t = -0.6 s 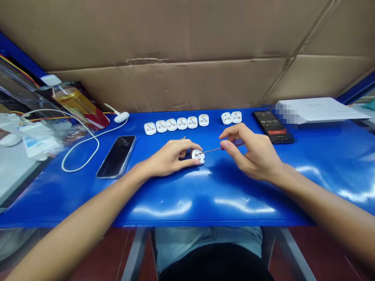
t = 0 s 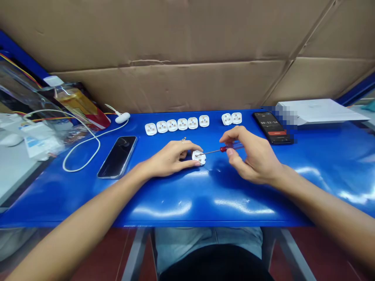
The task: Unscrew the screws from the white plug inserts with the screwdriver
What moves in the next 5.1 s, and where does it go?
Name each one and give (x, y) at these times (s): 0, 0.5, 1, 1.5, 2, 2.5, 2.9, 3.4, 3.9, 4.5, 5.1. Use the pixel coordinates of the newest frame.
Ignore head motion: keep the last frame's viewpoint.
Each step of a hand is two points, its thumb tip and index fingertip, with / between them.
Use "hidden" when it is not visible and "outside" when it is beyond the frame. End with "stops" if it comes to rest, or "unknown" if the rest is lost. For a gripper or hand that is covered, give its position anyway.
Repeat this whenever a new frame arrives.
left hand: (202, 165)/(204, 153) (202, 167)/(204, 154) (203, 167)/(204, 154) (203, 167)/(204, 154) (202, 167)/(204, 154) (202, 170)/(206, 152) (194, 148)/(197, 149) (188, 141)/(194, 135) (202, 167)/(205, 150) (201, 164)/(205, 151) (200, 164)/(206, 150)
right hand: (227, 149)/(220, 144) (224, 147)/(219, 143) (222, 149)/(220, 144) (225, 154)/(218, 149) (224, 152)/(220, 149) (228, 150)/(220, 150) (227, 148)/(220, 147) (228, 149)/(225, 152) (226, 147)/(223, 150) (227, 146)/(223, 149) (224, 151)/(218, 147)

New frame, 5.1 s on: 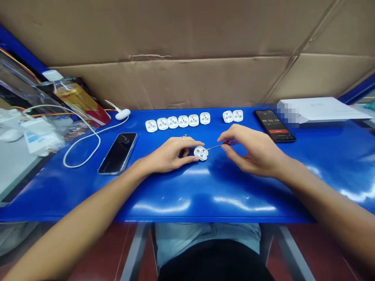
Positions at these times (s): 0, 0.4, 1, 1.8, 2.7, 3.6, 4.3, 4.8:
right hand: (225, 148)/(219, 144) (229, 145)/(223, 137) (225, 142)/(224, 137) (226, 142)/(227, 138) (228, 144)/(225, 137) stops

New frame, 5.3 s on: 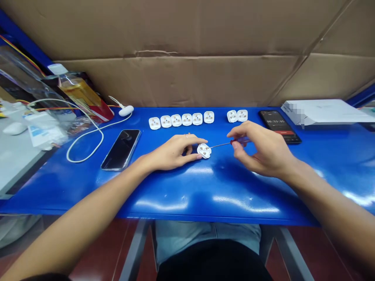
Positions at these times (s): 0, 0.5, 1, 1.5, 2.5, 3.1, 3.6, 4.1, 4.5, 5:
red and purple screwdriver: (231, 143) (231, 141) (229, 143) (229, 149) stops
left hand: (205, 158)/(210, 145) (205, 150)/(207, 140) (193, 137)/(196, 134) (205, 156)/(207, 134) (208, 158)/(207, 145) stops
right hand: (235, 144)/(229, 139) (235, 145)/(230, 141) (233, 146)/(227, 141) (232, 147)/(226, 143) (226, 148)/(221, 143) (231, 150)/(221, 144) (230, 151)/(224, 143) (229, 147)/(227, 142) (228, 149)/(225, 146) (234, 150)/(226, 146)

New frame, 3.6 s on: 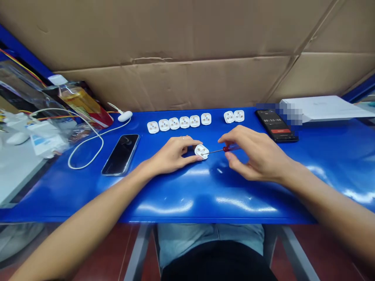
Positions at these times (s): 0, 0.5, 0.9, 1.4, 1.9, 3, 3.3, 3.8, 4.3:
red and purple screwdriver: (224, 149) (224, 150) (223, 150) (225, 150) (223, 148) (225, 148) (226, 142) (215, 152) (229, 131)
left hand: (204, 159)/(205, 147) (204, 158)/(205, 146) (204, 158)/(205, 146) (204, 159)/(206, 146) (204, 159)/(206, 148) (203, 155)/(206, 142) (195, 145)/(197, 145) (188, 141)/(191, 137) (195, 157)/(194, 154)
right hand: (226, 153)/(219, 145) (224, 149)/(222, 144) (223, 150)/(220, 147) (229, 151)/(221, 148) (228, 154)/(220, 144) (228, 148)/(224, 144) (229, 145)/(224, 142) (218, 153)/(216, 148) (216, 143)/(213, 139)

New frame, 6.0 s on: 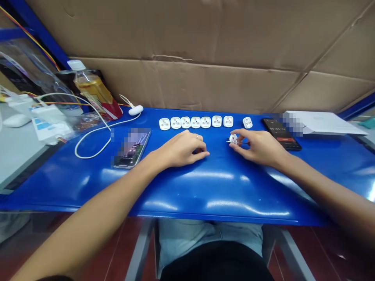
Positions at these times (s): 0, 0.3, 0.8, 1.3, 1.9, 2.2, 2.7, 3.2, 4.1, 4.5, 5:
red and purple screwdriver: (241, 143) (228, 153) (235, 132) (242, 145) (239, 144) (239, 143) (239, 145) (240, 145) (240, 143) (241, 142) (240, 146)
white plug insert: (234, 140) (213, 149) (214, 148) (214, 149) (216, 150) stops
left hand: (208, 155)/(204, 157) (203, 151)/(199, 155) (217, 160)/(218, 139) (216, 157)/(217, 145) (219, 157)/(218, 147) (218, 159)/(218, 147) (218, 160)/(220, 143) (219, 160)/(220, 145) stops
right hand: (232, 145)/(230, 135) (217, 155)/(213, 141) (236, 137)/(230, 136) (242, 137)/(243, 146) (238, 139)/(240, 143) (237, 139)/(236, 138) (239, 144)/(235, 140) (242, 143)/(239, 141) (241, 148)/(238, 141) (242, 146)/(239, 138) (238, 143)/(239, 143)

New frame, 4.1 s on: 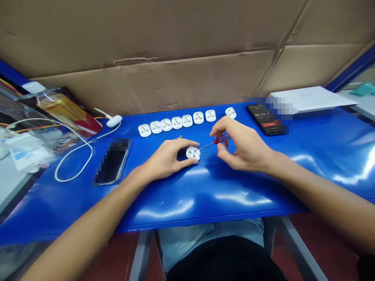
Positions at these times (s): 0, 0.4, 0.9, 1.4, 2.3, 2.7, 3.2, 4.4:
left hand: (200, 161)/(202, 146) (200, 161)/(202, 146) (200, 161)/(202, 146) (199, 161)/(201, 146) (199, 162)/(204, 145) (192, 146)/(196, 145) (180, 136)/(185, 130) (197, 162)/(199, 149)
right hand: (218, 146)/(213, 139) (218, 143)/(213, 136) (214, 141)/(216, 140) (218, 145)/(213, 142) (221, 138)/(216, 137) (224, 138)/(218, 141) (224, 138)/(218, 141) (214, 142)/(212, 140)

